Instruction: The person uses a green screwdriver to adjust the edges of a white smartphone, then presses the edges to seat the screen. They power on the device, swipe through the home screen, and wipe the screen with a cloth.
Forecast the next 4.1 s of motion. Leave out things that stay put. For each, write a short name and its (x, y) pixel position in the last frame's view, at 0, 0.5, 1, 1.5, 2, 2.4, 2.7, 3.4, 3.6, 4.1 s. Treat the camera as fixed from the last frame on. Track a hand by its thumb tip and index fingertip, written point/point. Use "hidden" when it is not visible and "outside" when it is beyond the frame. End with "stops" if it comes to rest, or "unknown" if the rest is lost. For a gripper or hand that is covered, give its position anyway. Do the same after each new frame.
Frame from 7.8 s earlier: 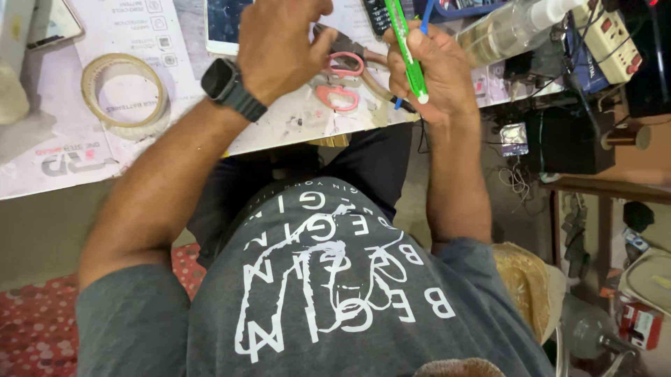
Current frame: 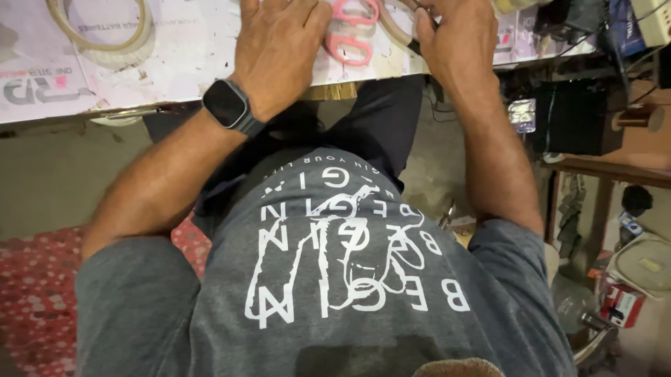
metal pliers: (398, 23) (396, 6) (446, 94) (473, 142) (455, 136) (456, 126) hidden hidden hidden hidden
pink-handled scissors: (346, 29) (346, 29) (346, 29) (346, 29) (346, 29) (346, 29) (346, 29) (346, 29) (346, 29) (422, 83)
roll of tape: (96, 17) (96, 17) (96, 17) (96, 17) (96, 17) (96, 17) (96, 17) (96, 17) outside outside
left hand: (301, 35)/(317, 18) (289, 35)/(295, 33) (263, 27)/(288, 6) (421, 53)/(422, 43) (363, 43)/(344, 39) (360, 32)/(344, 23) (362, 45)/(348, 35) (440, 176)/(429, 165) (359, 90)/(331, 91) (231, 13)/outside

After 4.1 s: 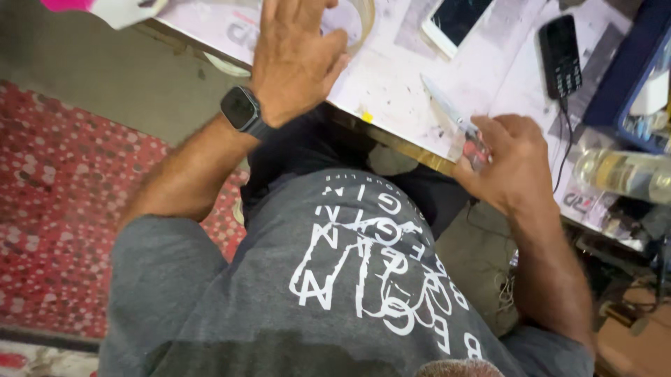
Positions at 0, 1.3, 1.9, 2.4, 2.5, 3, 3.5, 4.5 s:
pink-handled scissors: (468, 131) (291, 3) (291, 20) stops
roll of tape: (344, 19) (227, 30) stops
white smartphone: (457, 19) outside (418, 5) (428, 40) (431, 43) (434, 50) (432, 50) (443, 24)
left hand: (341, 60)/(332, 49) (382, 12)/outside outside (407, 22)/(449, 30) (414, 28)/(451, 24) (401, 24)/(452, 40) (383, 10)/(455, 34) (438, 7)/(455, 15)
right hand: (467, 148)/(476, 114) outside (397, 74)/outside (400, 103)/(438, 44) (401, 106)/(439, 47) (399, 124)/(433, 50) (455, 108)/(486, 15) (489, 72)/(517, 55)

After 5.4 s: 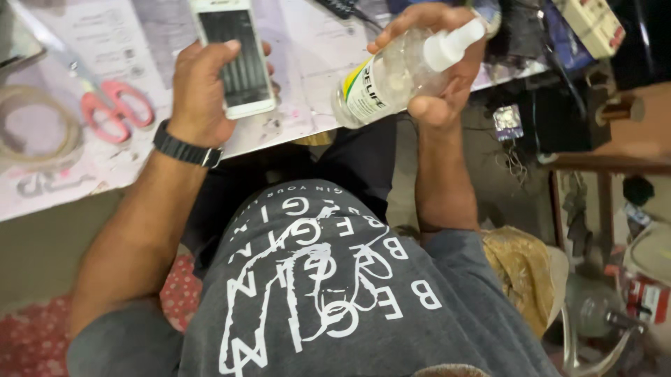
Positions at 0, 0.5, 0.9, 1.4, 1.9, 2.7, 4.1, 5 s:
white smartphone: (235, 54) (234, 59) (209, 70) (225, 70) (223, 73) (229, 77) (237, 79) (249, 85)
clear spray bottle: (398, 75) (368, 76) (376, 70) stops
left hand: (231, 46)/(254, 41) (223, 36)/(247, 33) (175, 27)/(241, 53) (200, 31)/(238, 26) (192, 35)/(230, 34) (178, 41)/(234, 42) (186, 46)/(248, 38) (187, 49)/(266, 62)
right hand: (415, 98)/(452, 18) (358, 104)/(389, 24) (357, 92)/(407, 36) (363, 91)/(399, 28) (279, 145)/(295, 90) (261, 118)/(253, 103) (260, 120)/(256, 105) (266, 116)/(253, 94)

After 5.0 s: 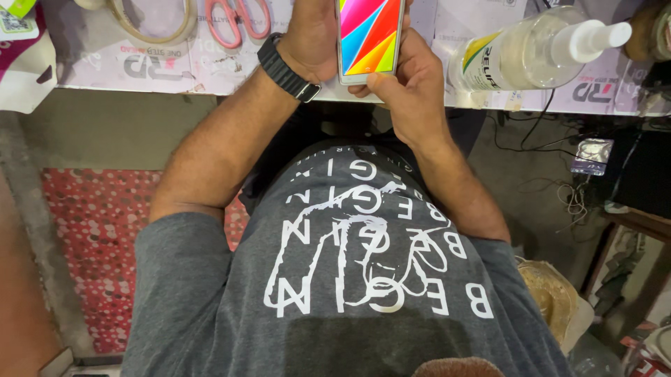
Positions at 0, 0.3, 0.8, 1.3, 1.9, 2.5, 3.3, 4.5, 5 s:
white smartphone: (370, 31) (365, 32) (360, 22) (350, 19) (351, 32) (354, 31) (354, 32) (359, 31) (364, 26)
left hand: outside/(395, 12) outside outside outside outside outside outside outside outside/(378, 7)
right hand: (373, 71)/(369, 43) (378, 56)/(367, 37) (330, 85)/(398, 12) (332, 86)/(395, 6) (334, 80)/(390, 7) (335, 85)/(395, 9) (332, 82)/(390, 11) (337, 77)/(389, 8) (378, 76)/(371, 22)

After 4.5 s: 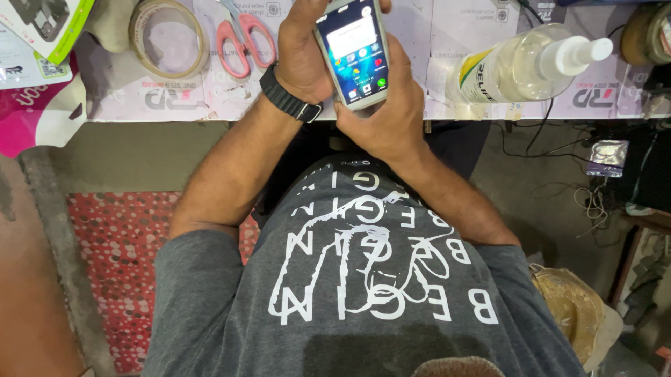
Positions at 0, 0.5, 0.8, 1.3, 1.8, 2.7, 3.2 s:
white smartphone: (354, 52) (360, 46) (364, 52) (358, 37) (349, 29) (352, 35) (354, 35)
left hand: outside outside/(374, 28) (321, 5)/(376, 38) outside outside outside/(373, 1) outside
right hand: (337, 94)/(382, 30) (377, 92)/(367, 43) (369, 87)/(369, 48) (363, 97)/(366, 48) (343, 103)/(366, 34) (336, 89)/(384, 17) (338, 90)/(384, 15)

